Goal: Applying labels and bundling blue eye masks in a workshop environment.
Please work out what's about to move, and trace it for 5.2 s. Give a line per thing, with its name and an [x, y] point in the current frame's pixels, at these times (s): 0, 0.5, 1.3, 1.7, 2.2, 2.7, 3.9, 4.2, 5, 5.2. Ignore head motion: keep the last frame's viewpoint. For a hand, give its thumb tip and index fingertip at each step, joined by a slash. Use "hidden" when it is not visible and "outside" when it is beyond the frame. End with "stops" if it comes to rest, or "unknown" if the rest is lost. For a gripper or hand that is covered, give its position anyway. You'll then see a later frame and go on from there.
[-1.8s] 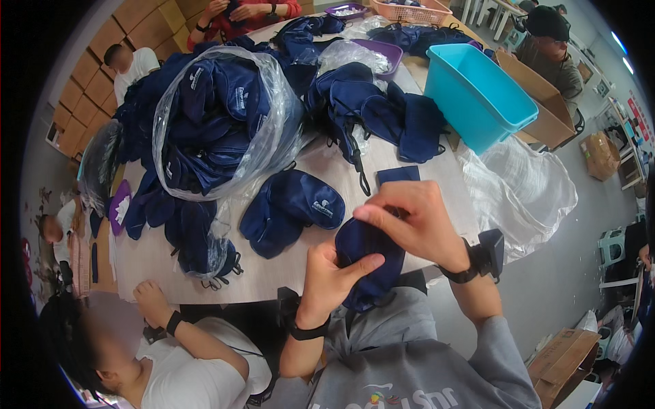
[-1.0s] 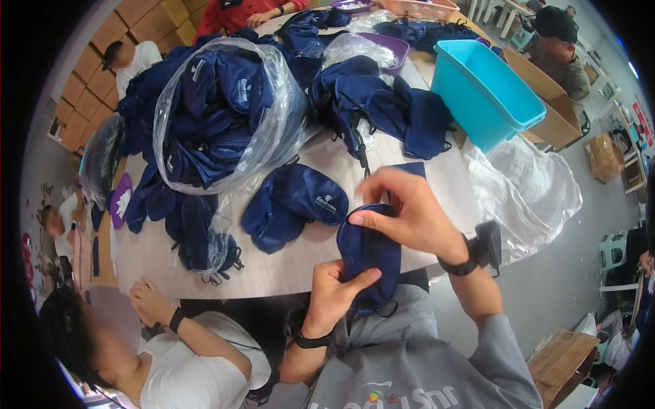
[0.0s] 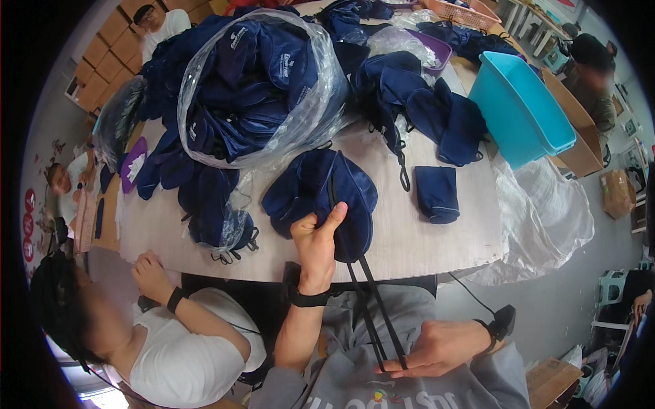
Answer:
navy eye mask with black straps: [348, 210] [406, 255] [404, 245] [394, 232] [405, 217] [408, 191] stops
folded navy socks: [437, 193] [437, 193] [437, 193] [437, 193] [455, 239] [462, 202] [409, 223] [407, 218] [406, 224] [407, 223]
left hand: [342, 204]/[342, 216] [401, 257]/[401, 257] [383, 252]/[371, 224] [374, 243]/[363, 249] [380, 235]/[380, 226] [384, 237]/[386, 219] [389, 238]/[373, 207] [389, 237]/[374, 206] [398, 284]/[399, 257] [397, 282]/[398, 257]
right hand: [402, 375]/[378, 370] [389, 235]/[404, 236] [392, 237]/[422, 219] [429, 219]/[449, 188] [453, 285]/[449, 259] [461, 227]/[464, 220] [402, 280]/[402, 249] [392, 268]/[392, 224] [415, 224]/[424, 218] [419, 218]/[427, 220]

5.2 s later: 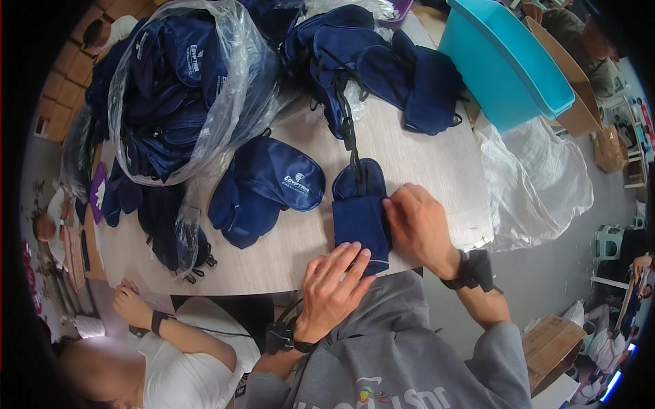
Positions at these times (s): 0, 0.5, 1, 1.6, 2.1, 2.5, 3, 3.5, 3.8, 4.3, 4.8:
navy eye mask with black straps: [359, 186] [359, 186] [359, 186] [360, 192] [358, 229] [359, 227] [363, 223] [358, 216] stops
folded navy socks: [361, 230] [362, 229] [360, 228] [346, 232] [365, 254] [364, 253] [365, 246] [362, 257] [361, 257] [357, 250] [356, 250]
left hand: [371, 277]/[367, 253] [370, 277]/[367, 253] [370, 280]/[367, 253] [366, 278]/[367, 255] [361, 290]/[369, 279] [355, 291]/[367, 272] [362, 276]/[362, 258] [366, 301]/[356, 274] [367, 303]/[368, 283] [353, 293]/[360, 274] [348, 292]/[357, 276]
right hand: [387, 204]/[398, 204] [389, 201]/[399, 200] [382, 242]/[377, 207] [356, 228]/[354, 216] [383, 288]/[379, 274] [382, 291]/[378, 272] [372, 276]/[382, 259] [377, 292]/[388, 257] [373, 243]/[387, 221] [365, 234]/[383, 220] [364, 235]/[382, 218]

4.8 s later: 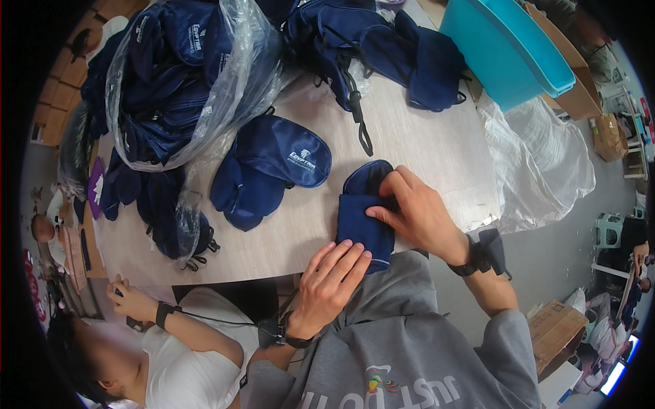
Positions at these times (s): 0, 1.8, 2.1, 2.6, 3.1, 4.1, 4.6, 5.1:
navy eye mask with black straps: [366, 186] [354, 204] [358, 213] [360, 210] [358, 211] [353, 210] [361, 220] [370, 212]
left hand: [356, 273]/[365, 256] [361, 254]/[360, 236] [361, 268]/[361, 252] [358, 270]/[363, 253] [358, 271]/[364, 255] [357, 249]/[363, 231] [356, 250]/[361, 224] [359, 235]/[364, 208]
right hand: [372, 212]/[389, 195] [381, 251]/[373, 230] [388, 241]/[397, 233] [397, 218]/[408, 219] [380, 264]/[380, 248] [371, 213]/[387, 212] [377, 248]/[375, 223] [373, 208]/[381, 199]

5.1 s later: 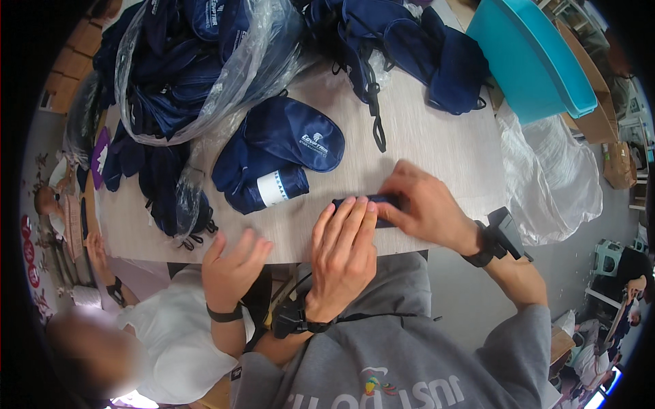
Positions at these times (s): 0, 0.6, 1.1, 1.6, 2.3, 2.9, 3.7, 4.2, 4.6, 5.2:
navy eye mask with black straps: [377, 209] [381, 210] [360, 257] [363, 306] [348, 259] [343, 257] hidden hidden hidden [335, 250]
rolled navy eye mask with white label: [274, 188] [274, 188] [274, 188] [265, 168] [282, 156] stops
small white paper scrap: hidden hidden hidden [140, 227] [141, 219] [149, 217] hidden hidden hidden hidden
left hand: [362, 231]/[371, 204] [368, 224]/[367, 197] [358, 267]/[349, 243] [367, 318]/[358, 293] [353, 264]/[337, 242] [356, 257]/[340, 236] [353, 258]/[346, 241] [343, 256]/[342, 241] [350, 258]/[346, 244] [340, 261]/[324, 241]
right hand: [380, 205]/[389, 196] [390, 223]/[381, 198] [372, 256]/[364, 229] [280, 204]/[259, 191] [148, 205]/[144, 203] [153, 205]/[154, 204] [161, 212]/[160, 210] [162, 208]/[158, 207] [160, 219]/[160, 218] [179, 86]/[169, 76]

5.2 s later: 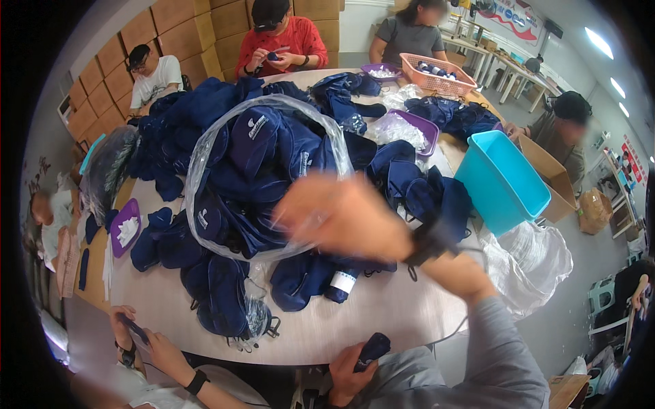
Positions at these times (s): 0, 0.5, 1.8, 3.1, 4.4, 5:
stack of white paper labels: hidden hidden [351, 152] [347, 161] [358, 140] [392, 318]
pile of navy eye masks: [422, 191] [422, 191] [424, 208] [422, 214] stops
left hand: [376, 358]/[365, 344] [373, 355]/[361, 342] [374, 355]/[361, 344] [375, 355]/[362, 344] [374, 354]/[362, 343] [384, 367]/[385, 341]
right hand: [299, 224]/[293, 214] [427, 124]/[425, 122] [364, 185]/[358, 174] [338, 159]/[350, 151] [377, 146]/[383, 139] [432, 338]/[433, 324]

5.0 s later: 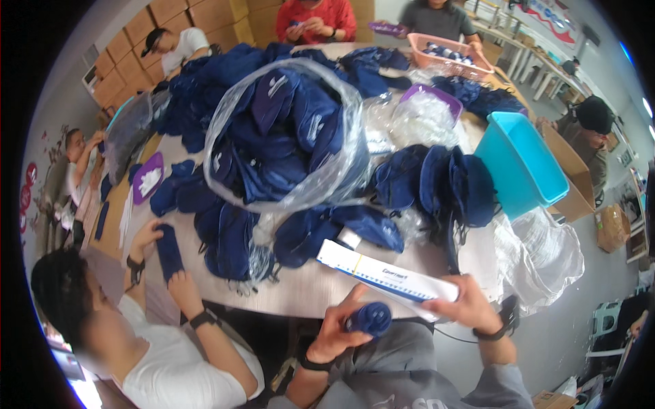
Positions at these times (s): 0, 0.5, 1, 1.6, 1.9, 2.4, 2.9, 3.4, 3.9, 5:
navy eye mask with black straps: [368, 319] [372, 330] [369, 351] [366, 360] [367, 364] [367, 367] [372, 387] [387, 382] [389, 378] [344, 353]
stack of white paper labels: [387, 276] [372, 309] [370, 324] [369, 331] [370, 332] [370, 335] [380, 352] [399, 351] [402, 345] [352, 312]
yellow rubber band: [357, 263] [361, 293] [360, 311] [359, 318] [361, 321] [365, 321] [377, 346] [420, 310] hidden hidden
left hand: [372, 329]/[378, 303] [372, 346]/[380, 319] [370, 371]/[380, 340] [364, 380]/[378, 350] [366, 383]/[379, 353] [364, 385]/[381, 356] [364, 404]/[385, 377] [379, 399]/[400, 372] [381, 393]/[402, 367] [354, 371]/[362, 347]
right hand: [425, 305]/[428, 292] [390, 295]/[386, 272] [383, 305]/[377, 301] [385, 315]/[372, 306] [385, 317]/[376, 312] [387, 316]/[380, 313] [405, 342]/[400, 332] [409, 305]/[436, 296] [352, 282]/[394, 259] [481, 208]/[479, 208]

